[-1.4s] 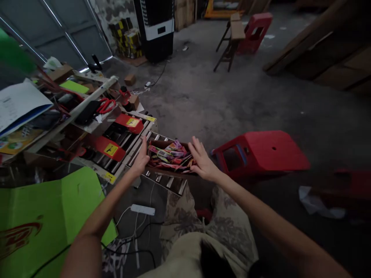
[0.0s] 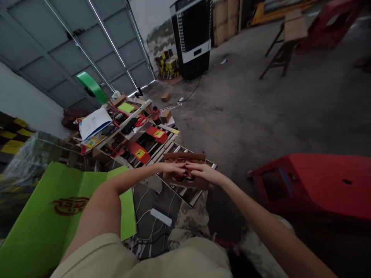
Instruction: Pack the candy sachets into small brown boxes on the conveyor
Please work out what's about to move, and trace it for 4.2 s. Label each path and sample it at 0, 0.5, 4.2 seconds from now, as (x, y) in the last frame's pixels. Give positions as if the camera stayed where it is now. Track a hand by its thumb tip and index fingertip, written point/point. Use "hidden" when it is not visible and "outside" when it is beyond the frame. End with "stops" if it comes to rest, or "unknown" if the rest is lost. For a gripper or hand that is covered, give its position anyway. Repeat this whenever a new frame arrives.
right hand: (189, 172)/(183, 168) (192, 170)/(190, 168) (214, 188)/(210, 193)

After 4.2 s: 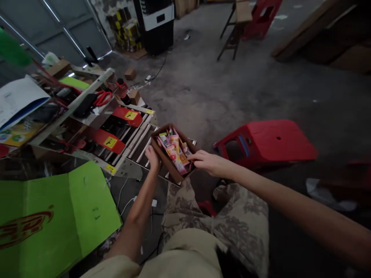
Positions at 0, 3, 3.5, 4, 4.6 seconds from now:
small brown box of candy sachets: hidden hidden hidden (164, 151) (171, 154)

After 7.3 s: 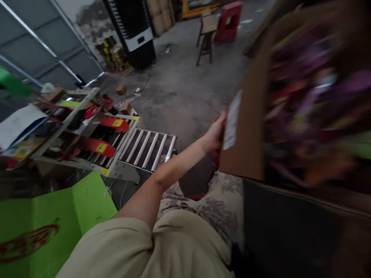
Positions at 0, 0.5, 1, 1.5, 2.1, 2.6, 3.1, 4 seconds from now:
black smartphone: (76, 117) (76, 117) (80, 119) (74, 118) (65, 113) (39, 143) hidden hidden

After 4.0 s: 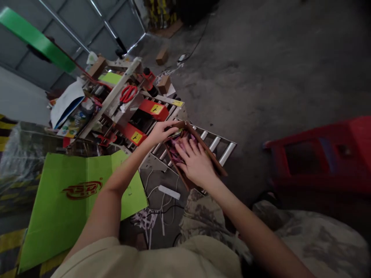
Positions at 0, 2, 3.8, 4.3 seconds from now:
left hand: (182, 128)/(184, 123) (364, 264)/outside unknown

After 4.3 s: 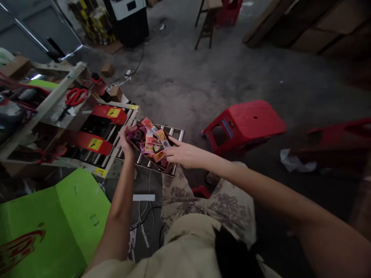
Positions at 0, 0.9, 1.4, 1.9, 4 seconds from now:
small brown box of candy sachets: (151, 144) (162, 149) (165, 146) (161, 148) hidden
right hand: (174, 165)/(171, 165) (158, 147)/(155, 149) (161, 145)/(162, 141) (166, 157)/(170, 137) unknown

